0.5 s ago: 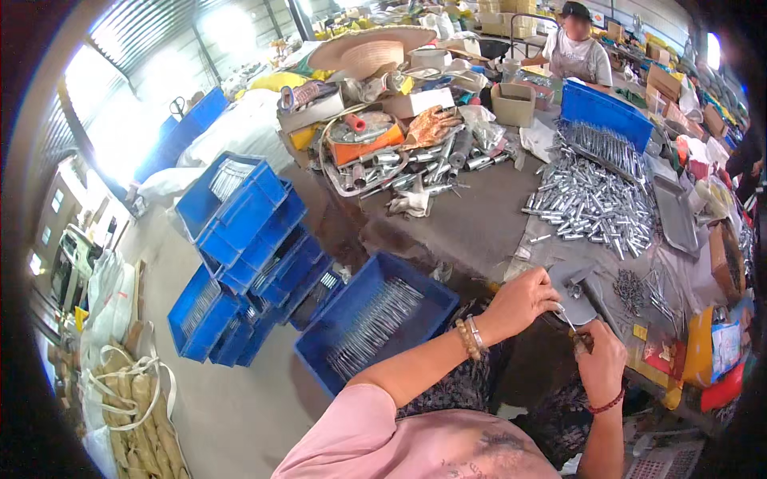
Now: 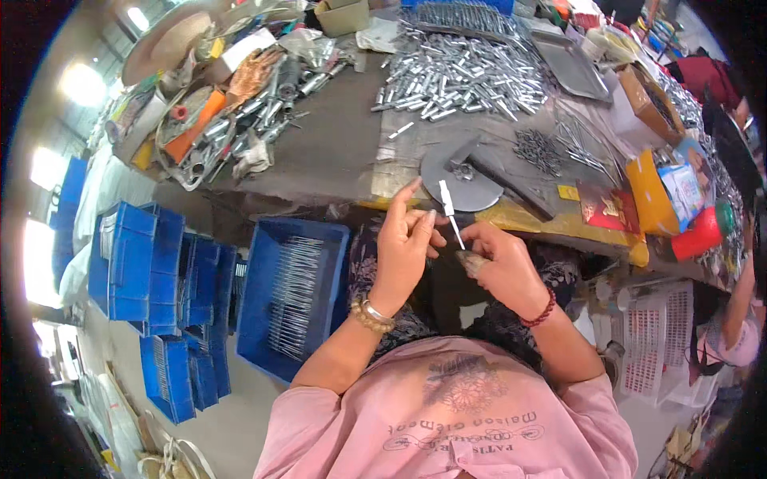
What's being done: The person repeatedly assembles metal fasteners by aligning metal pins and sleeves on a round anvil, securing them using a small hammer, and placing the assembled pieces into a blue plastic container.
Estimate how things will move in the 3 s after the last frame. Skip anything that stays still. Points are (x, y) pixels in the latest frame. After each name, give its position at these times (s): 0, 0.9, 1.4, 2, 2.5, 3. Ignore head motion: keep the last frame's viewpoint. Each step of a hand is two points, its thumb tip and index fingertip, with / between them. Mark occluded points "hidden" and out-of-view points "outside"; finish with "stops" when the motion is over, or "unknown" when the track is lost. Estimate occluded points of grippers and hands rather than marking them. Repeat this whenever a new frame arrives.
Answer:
metal pin and sleeve fastener: (451, 212) (312, 318) hidden hidden hidden hidden
small silver metal sleeve: (401, 129) (401, 129) (401, 129) (401, 129) (405, 136) (446, 179)
left hand: (432, 213)/(419, 181) (308, 309)/(294, 306) (296, 303)/(286, 303) (371, 153)/(370, 137) (397, 143)/(394, 134) (436, 181)/(435, 173)
right hand: (467, 262)/(466, 241) (490, 194)/(503, 157) (490, 204)/(501, 165) (463, 222)/(469, 179) (572, 164)/(576, 142) (577, 167)/(572, 164)

